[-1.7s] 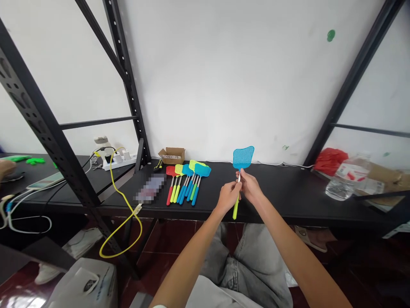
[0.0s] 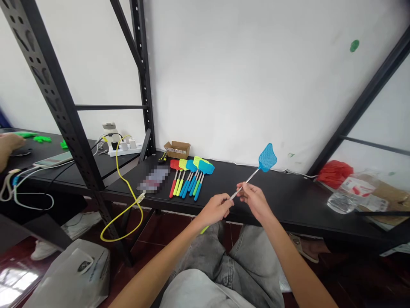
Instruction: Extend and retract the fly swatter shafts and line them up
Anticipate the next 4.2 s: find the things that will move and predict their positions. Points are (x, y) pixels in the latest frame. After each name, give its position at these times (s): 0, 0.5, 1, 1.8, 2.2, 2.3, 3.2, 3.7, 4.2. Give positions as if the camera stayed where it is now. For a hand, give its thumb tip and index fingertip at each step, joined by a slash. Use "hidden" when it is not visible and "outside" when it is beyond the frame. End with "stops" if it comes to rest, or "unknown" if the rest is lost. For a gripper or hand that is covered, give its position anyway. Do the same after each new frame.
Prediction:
blue fly swatter with yellow handle: (241, 188) (248, 195) (255, 203) (259, 192) (247, 192) (255, 191) (253, 188) (235, 182) (206, 174)
left hand: (234, 203)/(233, 209) (238, 204)/(233, 216) (244, 214)/(233, 226) (224, 202)/(218, 208) (223, 201)/(219, 205) (222, 200)/(214, 207) (193, 187)/(189, 191) (179, 174)/(181, 169) (202, 173)/(203, 181)
right hand: (243, 182)/(238, 186) (245, 193)/(240, 198) (271, 186)/(267, 190) (281, 183)/(274, 186) (260, 186)/(252, 191) (265, 186)/(258, 190) (284, 185)/(280, 188) (291, 184)/(286, 187) (270, 183)/(265, 185)

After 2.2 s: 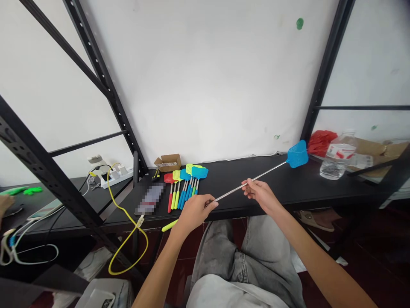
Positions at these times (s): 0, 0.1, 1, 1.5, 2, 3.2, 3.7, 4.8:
blue fly swatter with yellow handle: (238, 187) (245, 184) (243, 181) (225, 180) (195, 182) (220, 186) (228, 185) (225, 186)
left hand: (217, 203)/(215, 208) (216, 202)/(211, 211) (187, 197)/(185, 201) (170, 189)/(171, 183) (189, 182)/(194, 189) (132, 185)/(140, 195) (120, 188)/(131, 196) (145, 185)/(147, 194)
right hand: (248, 178)/(243, 185) (253, 177)/(249, 182) (271, 170)/(269, 174) (278, 167)/(274, 171) (258, 173)/(254, 176) (306, 167)/(297, 177) (321, 168)/(304, 172) (294, 171)/(279, 176)

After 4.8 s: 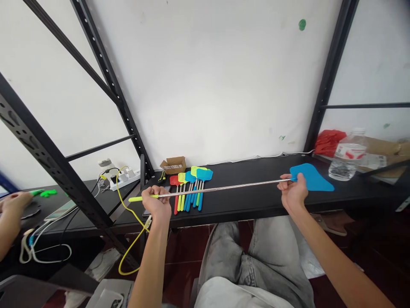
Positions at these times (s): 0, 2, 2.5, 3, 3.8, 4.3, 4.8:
blue fly swatter with yellow handle: (231, 187) (248, 184) (267, 181) (277, 184) (264, 183) (262, 184) (270, 185)
left hand: (153, 187)/(155, 195) (168, 183)/(173, 190) (190, 182)/(188, 198) (198, 185)/(195, 205) (198, 185)/(196, 205) (207, 189)/(203, 209) (220, 198)/(217, 217)
right hand: (301, 172)/(285, 177) (304, 172)/(288, 177) (322, 166)/(309, 173) (333, 168)/(321, 177) (305, 167)/(290, 178) (293, 169)/(283, 178) (308, 167)/(291, 177)

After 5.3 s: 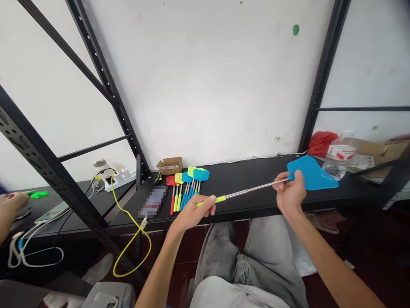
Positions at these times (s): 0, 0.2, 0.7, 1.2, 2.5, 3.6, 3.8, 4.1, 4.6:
blue fly swatter with yellow handle: (264, 186) (262, 189) (252, 188) (236, 180) (228, 172) (227, 168) (232, 168) stops
left hand: (215, 196)/(212, 217) (226, 200)/(223, 220) (232, 204)/(232, 224) (241, 204)/(242, 216) (230, 186)/(236, 193) (231, 189)/(234, 196) (234, 190)/(234, 194) (237, 192)/(231, 194) (231, 194)/(229, 192)
right hand: (301, 169)/(282, 179) (282, 175)/(265, 184) (253, 179)/(242, 185) (230, 188)/(227, 192) (227, 181)/(222, 183) (230, 184)/(226, 186) (232, 182)/(228, 184) (231, 183)/(227, 184) (233, 182)/(230, 182)

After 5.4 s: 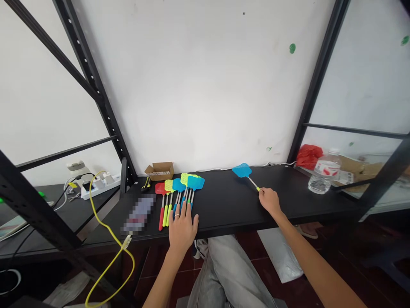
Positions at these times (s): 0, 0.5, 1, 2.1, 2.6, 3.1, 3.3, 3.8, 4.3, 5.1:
green fly swatter: (191, 195) (191, 195) (191, 195) (193, 196) (193, 197) (193, 197) (194, 197) (197, 197) (198, 197) (201, 199)
blue fly swatter: (193, 197) (193, 197) (193, 197) (198, 199) (198, 200) (198, 200) (198, 200) (201, 199) (201, 200) (206, 201)
left hand: (196, 215)/(191, 204) (196, 215)/(191, 203) (196, 216)/(191, 204) (216, 226)/(208, 210) (226, 237)/(218, 214) (224, 233)/(218, 215) (217, 226)/(210, 211) (216, 225)/(209, 212) (218, 227)/(209, 213) (213, 224)/(209, 211)

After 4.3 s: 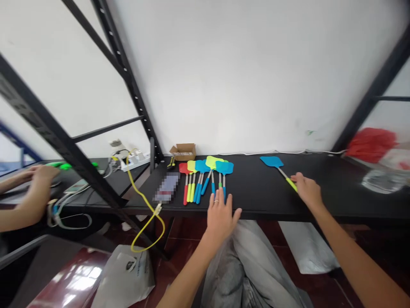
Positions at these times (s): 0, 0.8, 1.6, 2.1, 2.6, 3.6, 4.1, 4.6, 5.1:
blue fly swatter: (213, 179) (215, 179) (218, 181) (218, 181) (218, 181) (218, 181) (219, 181) (217, 181) (221, 182)
green fly swatter: (220, 179) (224, 181) (226, 182) (226, 182) (226, 182) (226, 182) (226, 182) (226, 182) (230, 183)
left hand: (240, 209)/(231, 195) (235, 206)/(231, 193) (226, 201)/(216, 189) (231, 205)/(219, 189) (227, 202)/(214, 187) (216, 197)/(214, 188) (231, 204)/(225, 198) (235, 207)/(229, 193) (229, 209)/(236, 198)

